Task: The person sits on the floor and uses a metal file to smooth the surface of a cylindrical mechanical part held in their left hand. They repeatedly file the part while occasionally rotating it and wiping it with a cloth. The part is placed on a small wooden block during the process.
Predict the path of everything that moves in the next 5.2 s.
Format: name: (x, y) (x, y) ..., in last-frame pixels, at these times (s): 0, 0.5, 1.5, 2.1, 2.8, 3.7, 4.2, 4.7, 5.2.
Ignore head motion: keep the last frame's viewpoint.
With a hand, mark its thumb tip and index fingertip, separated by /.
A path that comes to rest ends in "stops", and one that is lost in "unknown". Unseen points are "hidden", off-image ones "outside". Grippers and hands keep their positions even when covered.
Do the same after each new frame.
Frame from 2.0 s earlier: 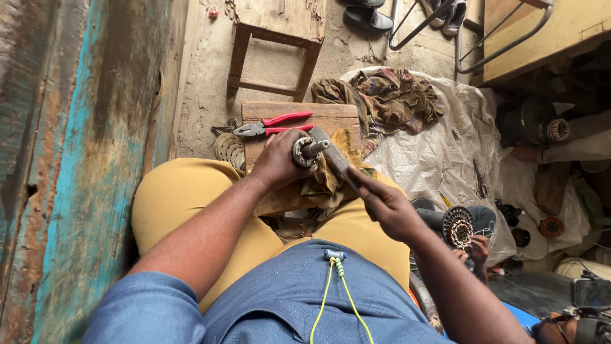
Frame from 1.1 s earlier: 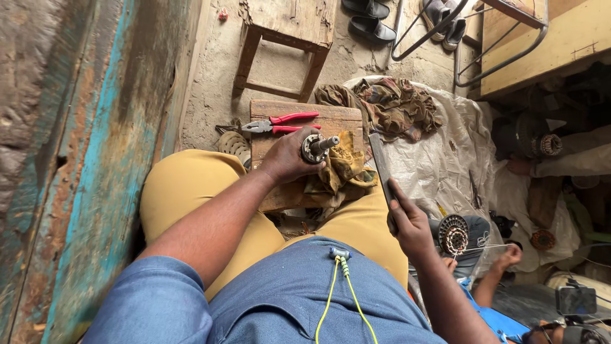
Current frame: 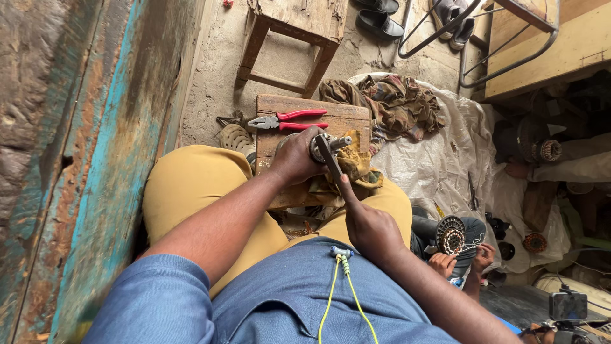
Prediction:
flat metal file: (336, 172) (331, 165) (321, 137) (380, 179) (337, 139) (350, 116) (411, 193) (392, 189) (402, 186)
cylindrical metal shaft with bearing: (324, 147) (323, 149) (322, 144) (320, 145) (319, 147) (332, 136) (332, 141) (312, 146) (325, 142)
left hand: (329, 170)/(323, 137) (330, 167)/(321, 133) (331, 162)/(319, 131) (329, 165)/(322, 135) (323, 167)/(324, 137) (340, 161)/(335, 118) (342, 164)/(336, 119) (295, 133)/(296, 126) (393, 177)/(397, 152)
right hand: (349, 214)/(346, 174) (342, 205)/(337, 164) (329, 188)/(325, 145) (385, 216)/(394, 180) (356, 166)/(349, 139) (361, 144)/(362, 118) (406, 213)/(418, 191) (385, 214)/(399, 193) (393, 209)/(408, 189)

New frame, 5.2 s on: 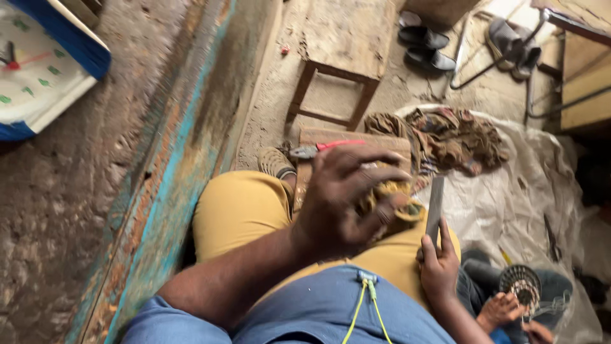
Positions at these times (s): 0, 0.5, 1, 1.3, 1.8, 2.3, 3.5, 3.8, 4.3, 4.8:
flat metal file: (433, 216) (427, 215) (416, 227) (421, 227) (421, 230) (424, 228) (406, 200) (441, 209) (437, 212) (435, 208)
cylindrical metal shaft with bearing: (343, 174) (355, 169) (338, 186) (345, 181) (355, 191) (325, 165) (358, 195) (362, 198) (365, 197) (371, 204)
left hand: (395, 202)/(396, 179) (358, 162)/(336, 109) (350, 207)/(343, 167) (358, 201)/(348, 169) (369, 212)/(363, 174) (320, 142)/(326, 150) (356, 176)/(365, 199) (362, 180)/(372, 201) (363, 176)/(376, 203) (369, 186)/(380, 208)
right hand: (425, 240)/(441, 219) (420, 238)/(435, 216) (406, 248)/(422, 229) (410, 246)/(427, 227) (413, 251)/(427, 231) (415, 250)/(432, 228) (403, 235)/(409, 210) (430, 240)/(439, 218) (427, 239)/(435, 220) (426, 233)/(434, 214)

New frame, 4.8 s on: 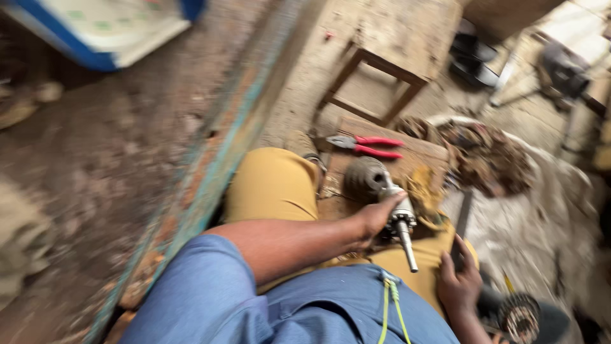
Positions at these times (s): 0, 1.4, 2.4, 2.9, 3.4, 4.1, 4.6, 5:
flat metal file: (460, 232) (457, 240) (452, 239) stops
cylindrical metal shaft with bearing: (399, 211) (398, 186) (387, 181) stops
left hand: (402, 193)/(407, 218) (393, 161)/(410, 197) (369, 162)/(376, 186) (398, 208)/(391, 165) (394, 204)/(388, 165) stops
right hand: (444, 255)/(457, 238) (443, 259)/(455, 243) (437, 259)/(448, 244) stops

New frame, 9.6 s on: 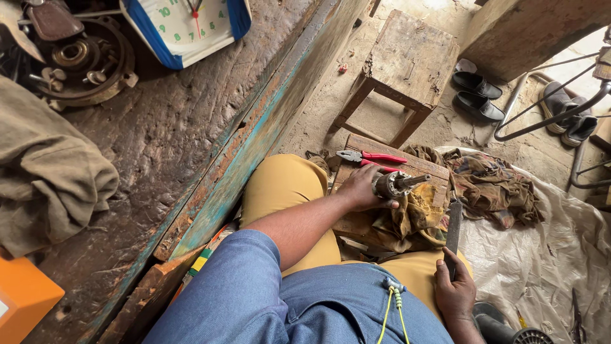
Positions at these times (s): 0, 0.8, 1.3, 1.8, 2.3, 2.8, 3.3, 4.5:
left hand: (396, 209)/(379, 166) (390, 206)/(376, 172) (387, 206)/(376, 173) (388, 205)/(377, 174) (387, 203)/(376, 174) (385, 202)/(376, 174) (390, 203)/(377, 173) (400, 209)/(399, 173)

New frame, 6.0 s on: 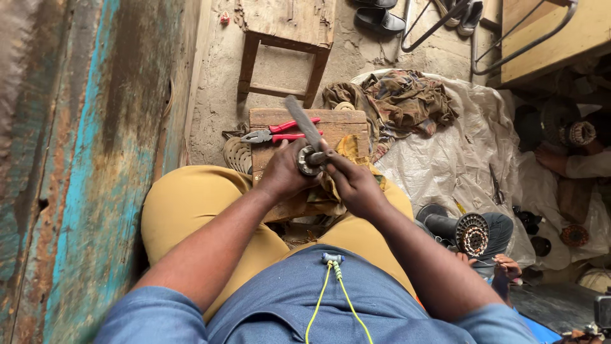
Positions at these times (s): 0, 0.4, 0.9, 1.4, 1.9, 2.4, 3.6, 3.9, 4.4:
flat metal file: (313, 137) (314, 140) (351, 196) (330, 123) (352, 197) (323, 120) (344, 195) (317, 132) (334, 178)
left hand: (321, 180)/(315, 145) (321, 178)/(314, 145) (326, 179)/(312, 137) (315, 183)/(313, 143) (326, 187)/(312, 131) (320, 179)/(312, 151) (315, 180)/(311, 142) (318, 184)/(313, 144) (310, 179)/(307, 147)
right hand: (334, 173)/(328, 150) (331, 169)/(327, 145) (368, 225)/(360, 198) (341, 146)/(339, 122) (368, 223)/(361, 198) (332, 143)/(328, 123) (356, 221)/(351, 193) (328, 157)/(326, 135) (345, 208)/(342, 184)

